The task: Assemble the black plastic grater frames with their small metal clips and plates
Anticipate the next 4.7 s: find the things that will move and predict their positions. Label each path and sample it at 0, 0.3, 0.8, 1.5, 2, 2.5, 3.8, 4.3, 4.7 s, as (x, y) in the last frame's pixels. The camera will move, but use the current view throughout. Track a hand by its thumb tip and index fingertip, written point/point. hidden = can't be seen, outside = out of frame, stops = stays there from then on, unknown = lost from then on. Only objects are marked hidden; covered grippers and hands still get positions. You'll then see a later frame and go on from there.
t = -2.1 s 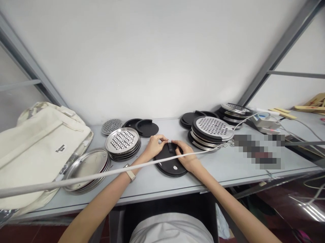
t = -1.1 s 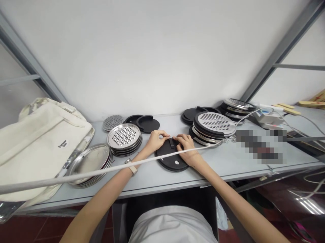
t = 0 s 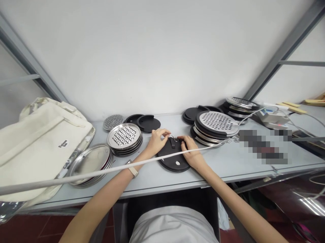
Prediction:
round black plastic grater frame: (174, 155) (175, 155) (176, 157) (174, 155) (167, 155) stops
small metal clip: (172, 137) (172, 137) (175, 140) (186, 146) (182, 142) (174, 140) stops
left hand: (168, 136)/(171, 135) (169, 136)/(171, 136) (172, 138)/(174, 138) (173, 149)/(181, 146) (174, 146)/(168, 146) (173, 145)/(170, 144) (174, 144)/(177, 140) stops
right hand: (183, 143)/(178, 140) (187, 146)/(180, 138) (179, 144)/(178, 145) (188, 146)/(188, 148) (182, 141)/(182, 143) (178, 140)/(175, 141) (178, 141)/(178, 144) stops

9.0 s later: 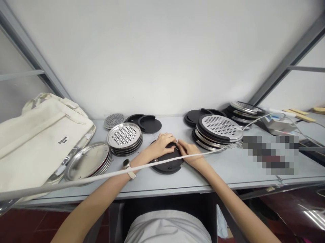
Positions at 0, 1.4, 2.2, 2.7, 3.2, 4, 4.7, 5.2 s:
left hand: (176, 147)/(175, 148) (175, 147)/(179, 140) (176, 147)/(180, 139) (175, 146)/(179, 139) (175, 146)/(179, 137) (176, 147)/(181, 140) stops

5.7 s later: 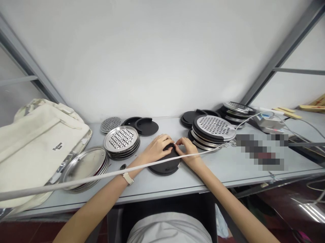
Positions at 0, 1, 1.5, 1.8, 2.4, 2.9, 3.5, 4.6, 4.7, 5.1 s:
left hand: (172, 148)/(175, 145) (172, 148)/(175, 144) (173, 148)/(176, 146) (172, 148)/(176, 146) (172, 148)/(175, 145) (173, 148)/(176, 145) (172, 148)/(176, 146) (170, 144)/(173, 145) (170, 144)/(174, 143) (167, 142)/(172, 142)

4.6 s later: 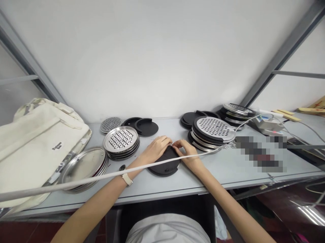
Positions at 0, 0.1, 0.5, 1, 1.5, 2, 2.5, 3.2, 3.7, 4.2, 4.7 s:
left hand: (170, 144)/(172, 146) (170, 144)/(173, 144) (167, 143)/(172, 143) (172, 151)/(175, 142) stops

